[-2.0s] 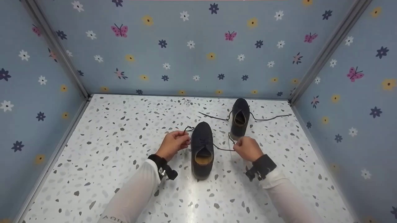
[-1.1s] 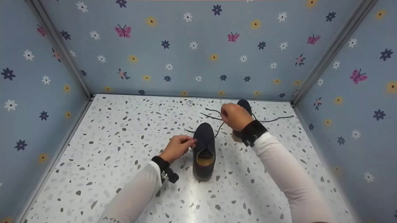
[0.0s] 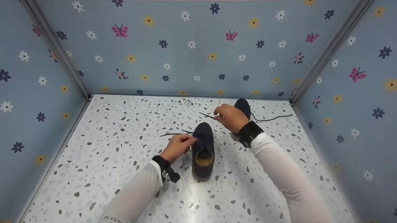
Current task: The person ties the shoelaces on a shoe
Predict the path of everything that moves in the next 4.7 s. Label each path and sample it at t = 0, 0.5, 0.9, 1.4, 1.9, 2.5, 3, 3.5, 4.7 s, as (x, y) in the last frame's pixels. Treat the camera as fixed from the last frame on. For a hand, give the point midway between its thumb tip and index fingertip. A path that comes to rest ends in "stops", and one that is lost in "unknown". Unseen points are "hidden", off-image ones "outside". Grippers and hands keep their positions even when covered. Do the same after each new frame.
left hand: (192, 137) (185, 134) (183, 135) (183, 136) (175, 134) (178, 130) (186, 130) (185, 132) (193, 143)
right hand: (210, 114) (205, 128) (193, 143) (190, 142) (194, 142) (199, 143) (200, 144) (202, 141) (207, 132)

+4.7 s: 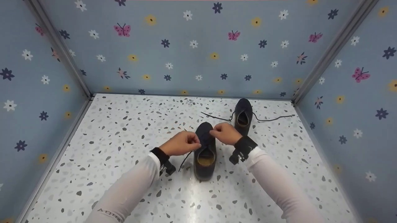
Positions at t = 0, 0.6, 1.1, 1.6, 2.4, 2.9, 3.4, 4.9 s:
left hand: (195, 143) (206, 151) (210, 158) (192, 134) (201, 130) (197, 131) (196, 133) (192, 138)
right hand: (209, 131) (209, 130) (209, 130) (208, 130) (206, 130) (208, 129) (208, 145) (206, 139)

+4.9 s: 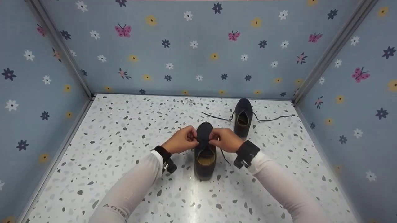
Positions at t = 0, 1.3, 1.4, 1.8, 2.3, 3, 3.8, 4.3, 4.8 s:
left hand: (192, 138) (193, 143) (193, 144) (194, 148) (195, 149) (197, 153) (193, 135) (199, 134) (198, 136)

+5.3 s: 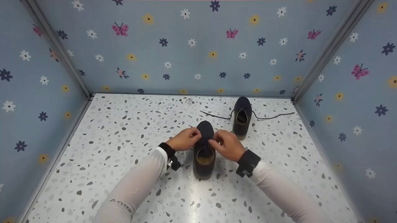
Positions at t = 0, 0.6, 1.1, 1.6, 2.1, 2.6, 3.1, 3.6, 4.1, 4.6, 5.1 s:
left hand: (196, 135) (196, 134) (196, 134) (193, 136) (190, 138) (185, 139) (181, 139) (181, 139) (182, 136) (189, 124) (194, 128)
right hand: (208, 139) (207, 144) (211, 137) (216, 136) (219, 135) (224, 138) (226, 140) (227, 141) (226, 136) (222, 126) (223, 125)

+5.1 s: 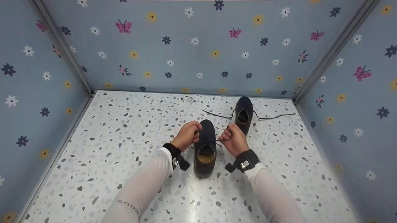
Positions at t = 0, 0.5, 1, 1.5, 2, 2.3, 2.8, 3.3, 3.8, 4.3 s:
dark navy lace-up shoe: (205, 149) (205, 149) (205, 149) (205, 149) (205, 149) (205, 149) (205, 149) (205, 148) (198, 147) (182, 142)
black shoelace: (208, 141) (208, 142) (208, 142) (206, 141) (207, 142) (207, 142) (207, 142) (208, 142) (200, 142) (184, 137)
left hand: (195, 127) (195, 130) (196, 132) (192, 129) (192, 135) (192, 138) (194, 147) (194, 148) (187, 145) (170, 141)
right hand: (225, 124) (223, 124) (223, 126) (226, 127) (228, 131) (228, 134) (228, 137) (230, 137) (239, 125) (245, 111)

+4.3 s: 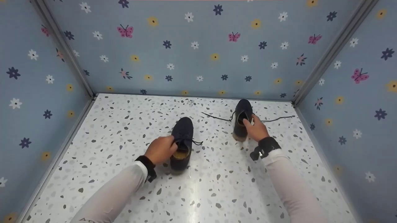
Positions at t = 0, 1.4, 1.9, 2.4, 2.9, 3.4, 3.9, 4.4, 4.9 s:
dark navy lace-up shoe: (182, 144) (160, 137) stops
dark navy lace-up shoe: (243, 119) (244, 119) (238, 122) (233, 129) (225, 138) (219, 141) (220, 145) (216, 153) (211, 158)
black shoelace: (184, 139) (161, 130) stops
left hand: (170, 143) (145, 137) (153, 131) (180, 133) (203, 141) (204, 138) (199, 135) (198, 130) (197, 129)
right hand: (244, 113) (246, 122) (243, 125) (239, 135) (233, 144) (227, 148) (227, 153) (223, 159) (216, 164)

